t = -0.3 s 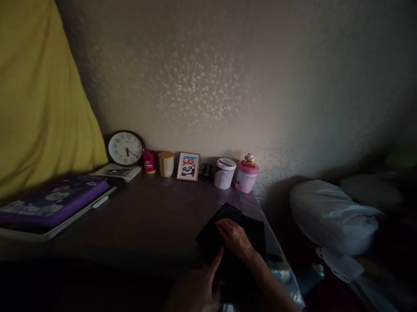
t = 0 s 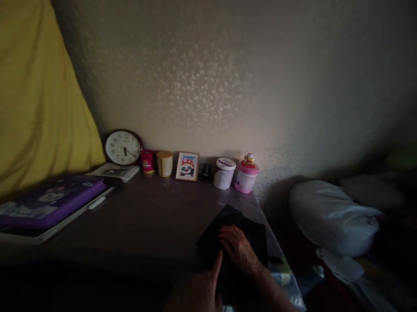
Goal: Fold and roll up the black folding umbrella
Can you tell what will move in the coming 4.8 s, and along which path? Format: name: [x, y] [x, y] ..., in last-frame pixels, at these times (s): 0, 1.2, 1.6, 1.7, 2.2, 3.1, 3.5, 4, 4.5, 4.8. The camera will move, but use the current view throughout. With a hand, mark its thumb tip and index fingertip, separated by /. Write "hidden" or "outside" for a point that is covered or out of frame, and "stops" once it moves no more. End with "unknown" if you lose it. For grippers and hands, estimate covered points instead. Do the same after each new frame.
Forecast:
left hand: [216, 299]/[220, 254] [219, 295]/[216, 252] [220, 286]/[214, 249] stops
right hand: [224, 239]/[218, 238] [246, 214]/[243, 209] [264, 242]/[264, 238] [261, 249]/[263, 244] [259, 251]/[257, 254] [221, 227]/[221, 229] [221, 225]/[219, 230] [211, 228]/[213, 229] [227, 239]/[221, 237] [227, 225]/[222, 222]

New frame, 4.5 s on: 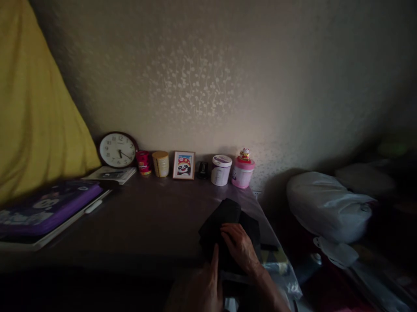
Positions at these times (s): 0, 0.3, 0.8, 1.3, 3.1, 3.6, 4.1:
right hand: [223, 234]/[218, 231] [224, 220]/[219, 217] [223, 215]/[219, 215] [245, 211]/[244, 206] [216, 219]/[223, 209] [214, 220]/[213, 212] [223, 232]/[217, 230]

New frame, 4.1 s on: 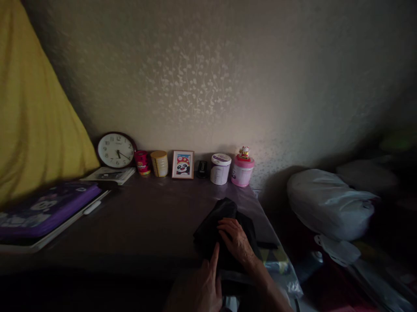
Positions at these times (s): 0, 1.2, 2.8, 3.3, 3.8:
left hand: [217, 277]/[218, 246] [217, 275]/[214, 244] [212, 277]/[208, 244] [213, 276]/[215, 243] unknown
right hand: [222, 232]/[216, 229] [253, 219]/[252, 214] [218, 213]/[221, 206] [217, 215]/[215, 209] [225, 211]/[220, 208]

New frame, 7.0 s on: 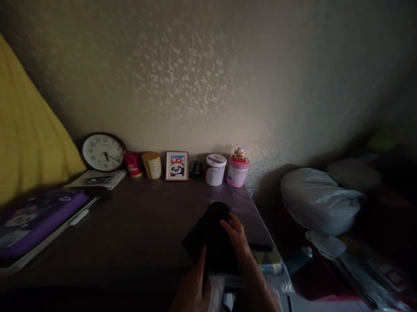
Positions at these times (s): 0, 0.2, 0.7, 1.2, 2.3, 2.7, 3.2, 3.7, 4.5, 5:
left hand: [205, 285]/[205, 248] [205, 283]/[203, 251] [203, 283]/[205, 246] [204, 284]/[207, 247] [202, 278]/[202, 246] [202, 276]/[202, 246] [203, 268]/[197, 244] [201, 273]/[200, 244] [200, 276]/[201, 244] [202, 281]/[200, 246]
right hand: [223, 221]/[225, 213] [213, 220]/[219, 212] [210, 219]/[211, 212] [216, 226]/[210, 225] [236, 227]/[231, 222] [239, 250]/[233, 250] [239, 233]/[232, 227] [244, 235]/[240, 230] [237, 224]/[236, 220] [214, 213]/[219, 207]

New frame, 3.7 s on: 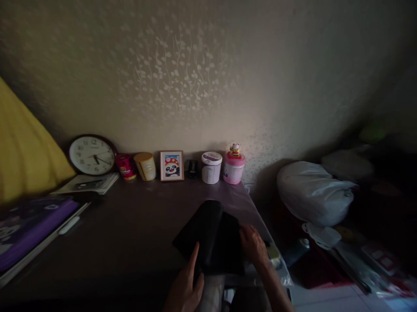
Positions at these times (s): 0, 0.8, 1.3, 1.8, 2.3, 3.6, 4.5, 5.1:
right hand: [241, 232]/[238, 227] [234, 221]/[233, 218] [211, 212]/[216, 205] [206, 214]/[208, 206] [205, 228]/[201, 228] [237, 226]/[233, 221] [243, 234]/[238, 231] [227, 243]/[221, 234]

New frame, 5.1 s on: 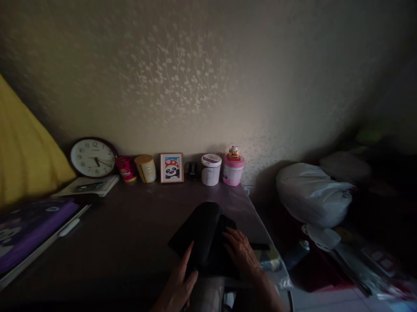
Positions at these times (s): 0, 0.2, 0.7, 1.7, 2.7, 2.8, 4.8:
black folding umbrella: [205, 240] [204, 240] [207, 242] [206, 241] [203, 242] [203, 241] [225, 247]
left hand: [197, 267]/[191, 244] [195, 268]/[191, 244] [197, 275]/[196, 245] [195, 278]/[195, 247] [200, 285]/[198, 246] [197, 283]/[198, 248] [196, 275]/[199, 256]
right hand: [227, 245]/[221, 236] [219, 264]/[212, 256] [242, 237]/[238, 234] [231, 214]/[230, 213] [209, 214]/[210, 205] [208, 224]/[204, 222] unknown

